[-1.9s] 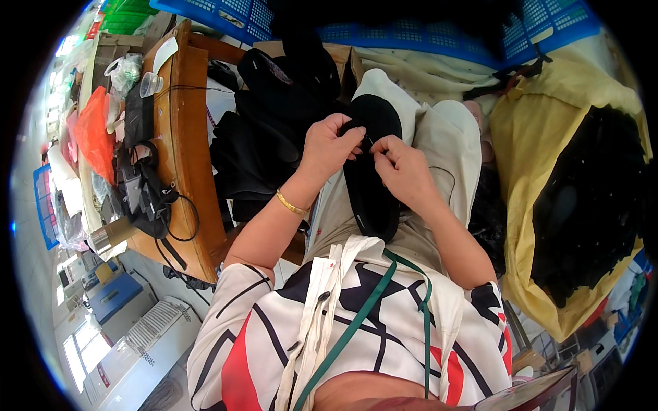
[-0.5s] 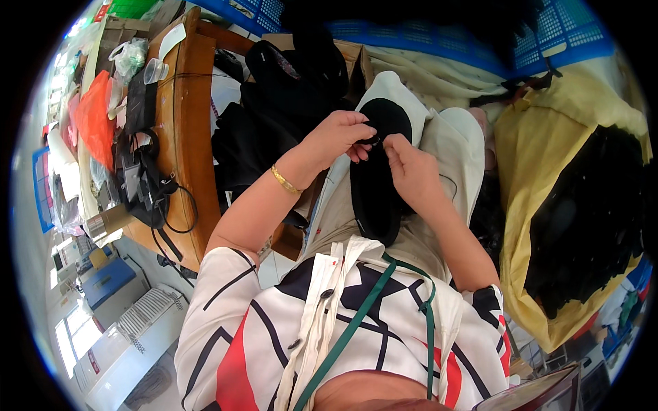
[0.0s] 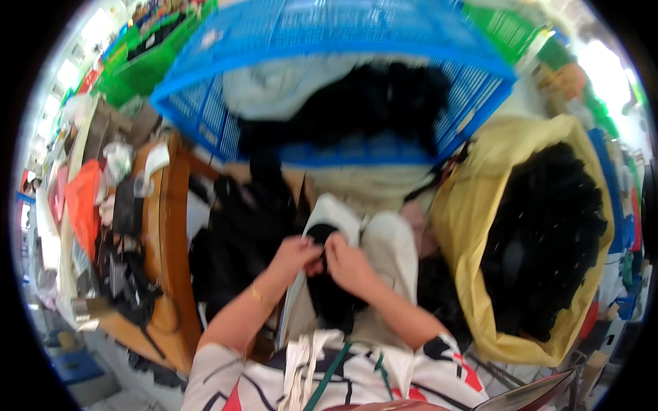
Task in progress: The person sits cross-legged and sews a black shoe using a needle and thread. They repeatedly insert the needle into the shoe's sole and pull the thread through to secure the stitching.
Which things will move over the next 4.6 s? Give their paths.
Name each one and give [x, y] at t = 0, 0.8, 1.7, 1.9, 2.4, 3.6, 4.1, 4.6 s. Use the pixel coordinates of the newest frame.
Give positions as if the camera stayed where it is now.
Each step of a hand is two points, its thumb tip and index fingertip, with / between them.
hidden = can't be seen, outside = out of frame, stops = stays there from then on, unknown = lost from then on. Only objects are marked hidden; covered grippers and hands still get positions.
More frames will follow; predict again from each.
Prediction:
black cloth shoe: [331, 279] [330, 278] [330, 277] [331, 279] [334, 281] [336, 314] [343, 314] [338, 321]
sewing needle with black thread: [323, 246] [325, 215] [357, 246] [355, 224] [342, 245] [386, 296] [421, 307] [368, 293]
left hand: [321, 249]/[316, 255] [319, 238]/[321, 249] [320, 247]/[321, 236] [322, 259]/[325, 245] [326, 257]/[331, 241] [358, 287]/[370, 279] [362, 292]/[357, 294] [357, 290]/[353, 293]
right hand: [329, 247]/[332, 243] [327, 214]/[328, 217] [364, 247]/[358, 237] [358, 227]/[360, 222] [357, 246]/[350, 262] [384, 305]/[380, 307] [423, 315]/[426, 311] [379, 296]/[382, 295]

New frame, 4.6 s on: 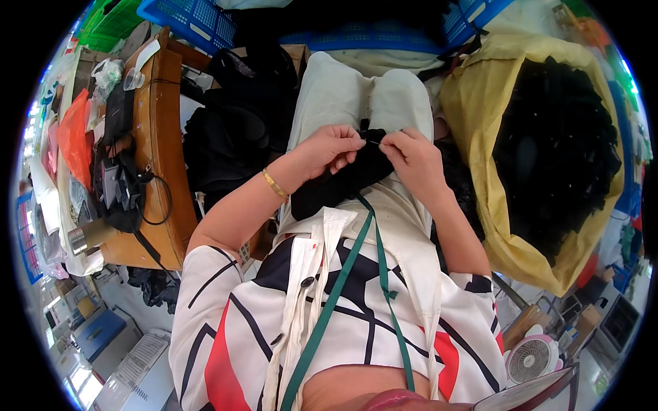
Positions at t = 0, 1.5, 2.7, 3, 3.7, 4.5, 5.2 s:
sewing needle with black thread: [375, 143] [540, 173] [397, 155] [373, 139] [525, 121] [604, 149] [394, 135]
left hand: [363, 142]/[358, 147] [363, 148]/[341, 145] [376, 146]/[373, 151] [366, 148]/[365, 153] [366, 149]/[363, 152] [376, 142]/[371, 141] [374, 138]/[370, 139]
right hand: [388, 146]/[391, 146] [541, 171]/[537, 172] [395, 172]/[398, 161] [384, 142]/[386, 141] [530, 119]/[529, 126] [605, 152]/[602, 151] [404, 153]/[401, 152]

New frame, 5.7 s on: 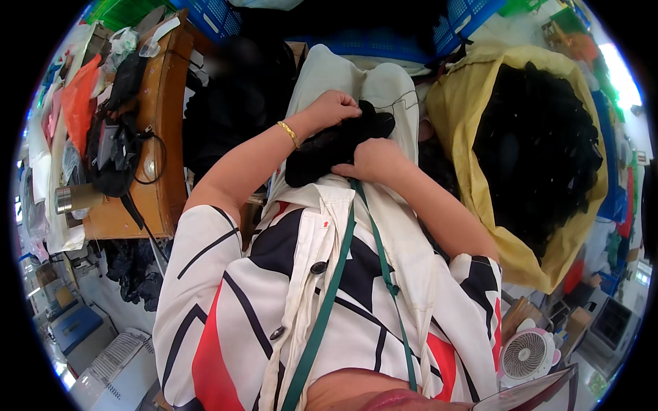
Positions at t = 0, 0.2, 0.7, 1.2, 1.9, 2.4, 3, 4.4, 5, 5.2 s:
black cloth shoe: [339, 145] [341, 146] [338, 151] [336, 152] [344, 152] [351, 120] [348, 124] [378, 123] [385, 122] [384, 124]
small metal thread snips: hidden [374, 166] [372, 125] [371, 124] [371, 166] stops
left hand: [360, 112]/[358, 114] [360, 112]/[357, 115] [360, 115]/[358, 118] [361, 116]/[359, 119] [363, 151]/[360, 145] [350, 146]/[353, 141] [361, 151]/[351, 147] [386, 97]/[389, 111] [390, 107]/[386, 119] [396, 116]/[391, 122]
right hand: [345, 169]/[368, 167] [378, 173]/[379, 169] [373, 128]/[382, 128] [371, 128]/[380, 128] [408, 147]/[407, 144] [384, 122]/[386, 115] [378, 136]/[384, 138] [406, 117]/[413, 115] [393, 127]/[401, 120] [417, 116]/[423, 110]

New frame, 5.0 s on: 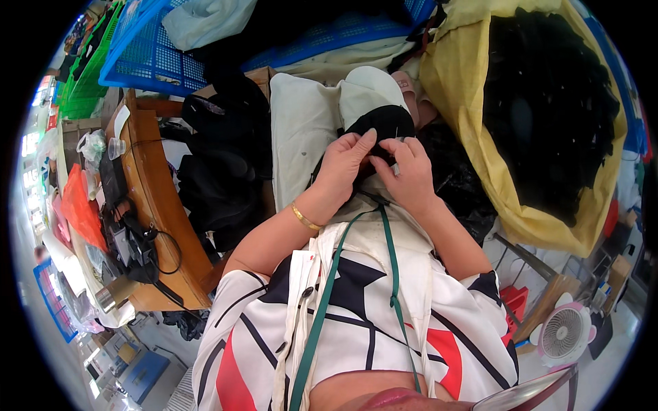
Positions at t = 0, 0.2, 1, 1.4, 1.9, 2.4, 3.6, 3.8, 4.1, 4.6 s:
black cloth shoe: [370, 152] [370, 154] [356, 172] [355, 175] [362, 180] [358, 180] [385, 154] [390, 147] [390, 130] [392, 137]
left hand: [371, 133]/[371, 146] [381, 141]/[377, 149] [393, 176]/[384, 179] [387, 180]/[388, 184] [382, 163]/[381, 174] [398, 186]/[392, 186] [373, 146]/[383, 147] [381, 139]/[390, 134] [369, 110]/[394, 102] [367, 99]/[369, 102]
right hand: [381, 155]/[387, 146] [404, 140]/[409, 131] [396, 157]/[407, 168] [393, 160]/[405, 174] [405, 151]/[410, 161] [406, 187]/[417, 188] [402, 163]/[410, 158] [417, 149]/[413, 149] [416, 127]/[392, 125] [421, 129]/[392, 127]

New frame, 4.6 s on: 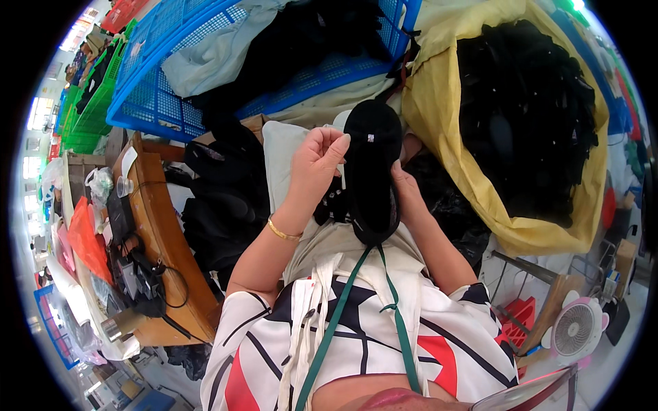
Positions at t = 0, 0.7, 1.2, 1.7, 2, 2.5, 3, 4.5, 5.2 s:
sewing needle with black thread: [344, 139] [348, 186] [321, 170] [327, 178] [331, 183] [338, 192] [362, 191] [346, 230] [338, 226]
black fabric bow with rhinestone: hidden hidden hidden [337, 197] [340, 185] [336, 193] [329, 213] [340, 236] [333, 226]
left hand: [343, 142]/[345, 144] [345, 160]/[355, 162] [320, 171]/[313, 186] [334, 188]/[330, 180] [332, 174]/[323, 175] [325, 193]/[329, 189] [326, 215]/[328, 205] [335, 241]/[336, 231] [339, 234]/[339, 225]
right hand: [396, 161]/[371, 163] [392, 194]/[385, 200] [433, 194]/[432, 200] [518, 176]/[513, 177] [389, 177]/[385, 174] [348, 185]/[343, 186] [360, 197]/[356, 190] [346, 231]/[344, 227] [343, 228]/[340, 224]

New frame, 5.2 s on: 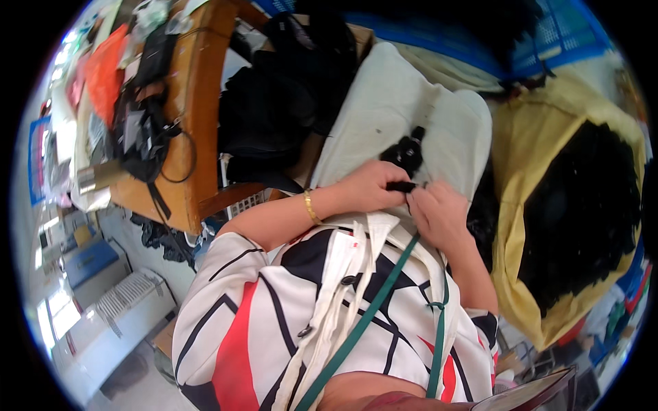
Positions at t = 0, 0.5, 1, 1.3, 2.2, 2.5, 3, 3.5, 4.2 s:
black cloth shoe: hidden hidden hidden hidden [282, 99] [381, 134] [379, 156] [375, 148] [378, 148]
sewing needle with black thread: [410, 192] [455, 187] [570, 217] [422, 169] [426, 166] [447, 150] [444, 132] [403, 163] [401, 152]
black fabric bow with rhinestone: [402, 187] [409, 179] [393, 149] [395, 151] [430, 142] [455, 135] [445, 120] hidden hidden
left hand: [401, 198]/[405, 188] [412, 191]/[411, 182] [389, 159]/[384, 153] [390, 159]/[385, 154] [288, 82]/[286, 92] [388, 131]/[380, 138] [400, 165]/[383, 175] [389, 141]/[398, 142] [393, 145]/[396, 141]
right hand: [414, 198]/[415, 192] [471, 185]/[467, 190] [574, 223]/[574, 223] [415, 170]/[417, 163] [436, 157]/[428, 154] [452, 154]/[446, 143] [447, 137]/[447, 134] [402, 175]/[403, 169] [408, 166]/[405, 160]

